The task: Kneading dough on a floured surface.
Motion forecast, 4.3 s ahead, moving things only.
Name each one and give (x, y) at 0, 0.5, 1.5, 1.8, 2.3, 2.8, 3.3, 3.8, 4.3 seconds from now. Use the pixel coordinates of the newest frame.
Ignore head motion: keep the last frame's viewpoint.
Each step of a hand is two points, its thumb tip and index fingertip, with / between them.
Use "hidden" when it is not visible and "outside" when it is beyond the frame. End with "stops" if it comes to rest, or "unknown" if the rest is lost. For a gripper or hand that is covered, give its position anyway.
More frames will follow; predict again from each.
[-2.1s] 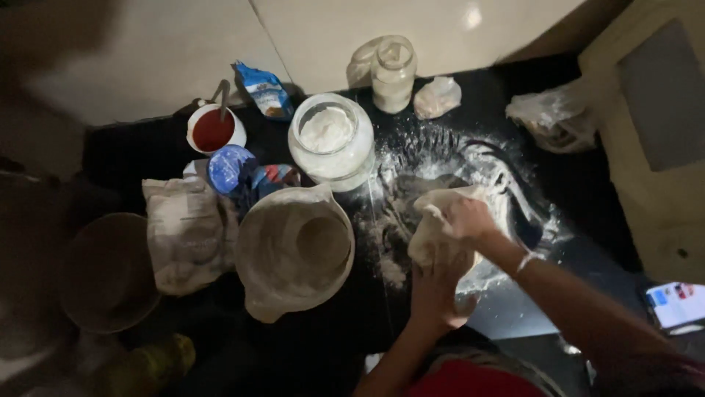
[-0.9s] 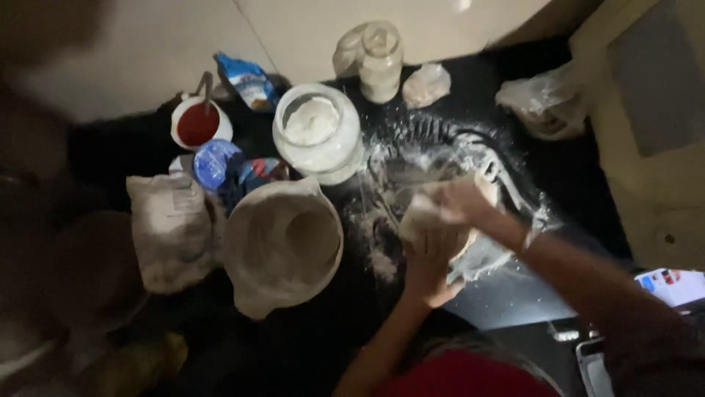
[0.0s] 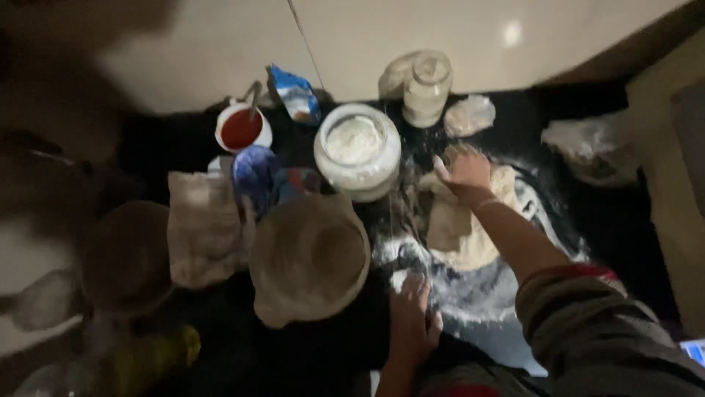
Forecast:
lump of pale dough: (467, 218) (497, 248) (485, 216) (477, 238) (464, 244) (462, 211) (474, 239) (463, 218) (465, 219)
left hand: (437, 316)/(428, 282) (475, 245)/(476, 215) (455, 186)/(444, 188) (453, 259)/(452, 256) (468, 313)/(479, 287) (475, 301)/(478, 275) (485, 319)/(484, 284) (478, 318)/(479, 281) (477, 304)/(486, 277)
right hand: (435, 162)/(446, 156) (460, 287)/(475, 276) (543, 196)/(534, 201) (488, 197)/(489, 202) (454, 240)/(477, 226) (430, 147)/(444, 142) (467, 253)/(475, 255) (443, 173)/(457, 184) (444, 162)/(442, 162)

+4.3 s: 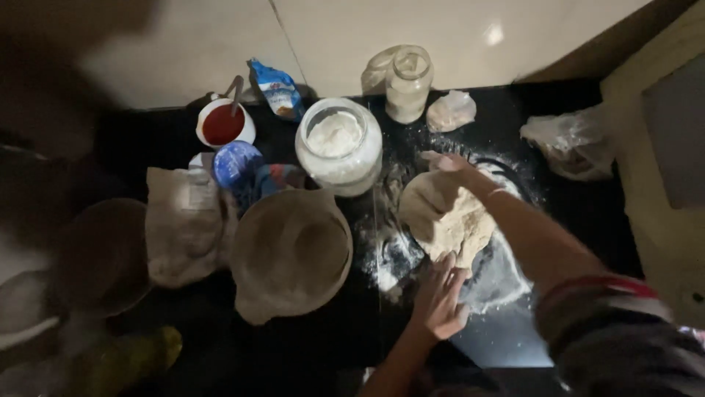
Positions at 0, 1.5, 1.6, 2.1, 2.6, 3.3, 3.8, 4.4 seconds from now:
lump of pale dough: (447, 218) (448, 238) (447, 254) (439, 236) (441, 231) (438, 228) (442, 244) (431, 232)
left hand: (459, 302)/(467, 275) (466, 327)/(463, 297) (469, 331)/(465, 295) (450, 321)/(449, 269) (449, 314)/(450, 274) (458, 307)/(455, 269) (451, 316)/(459, 269) (448, 309)/(449, 272)
right hand: (426, 162)/(425, 162) (455, 191)/(448, 180) (438, 192)/(449, 210) (432, 182)/(443, 178) (437, 174)/(420, 171) (431, 151)/(440, 156) (415, 217)/(426, 222) (388, 188)/(393, 183)

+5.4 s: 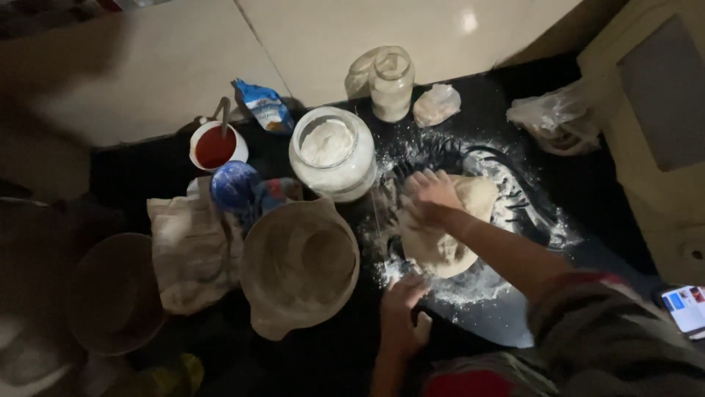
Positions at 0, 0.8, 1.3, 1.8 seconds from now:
lump of pale dough: (446, 224) (457, 228) (441, 266) (455, 232)
left hand: (426, 318)/(433, 286) (504, 213)/(491, 205) (432, 324)/(426, 295) (430, 237)/(429, 212)
right hand: (406, 205)/(413, 191) (520, 210)/(535, 189) (428, 227)/(411, 225) (471, 219)/(484, 204)

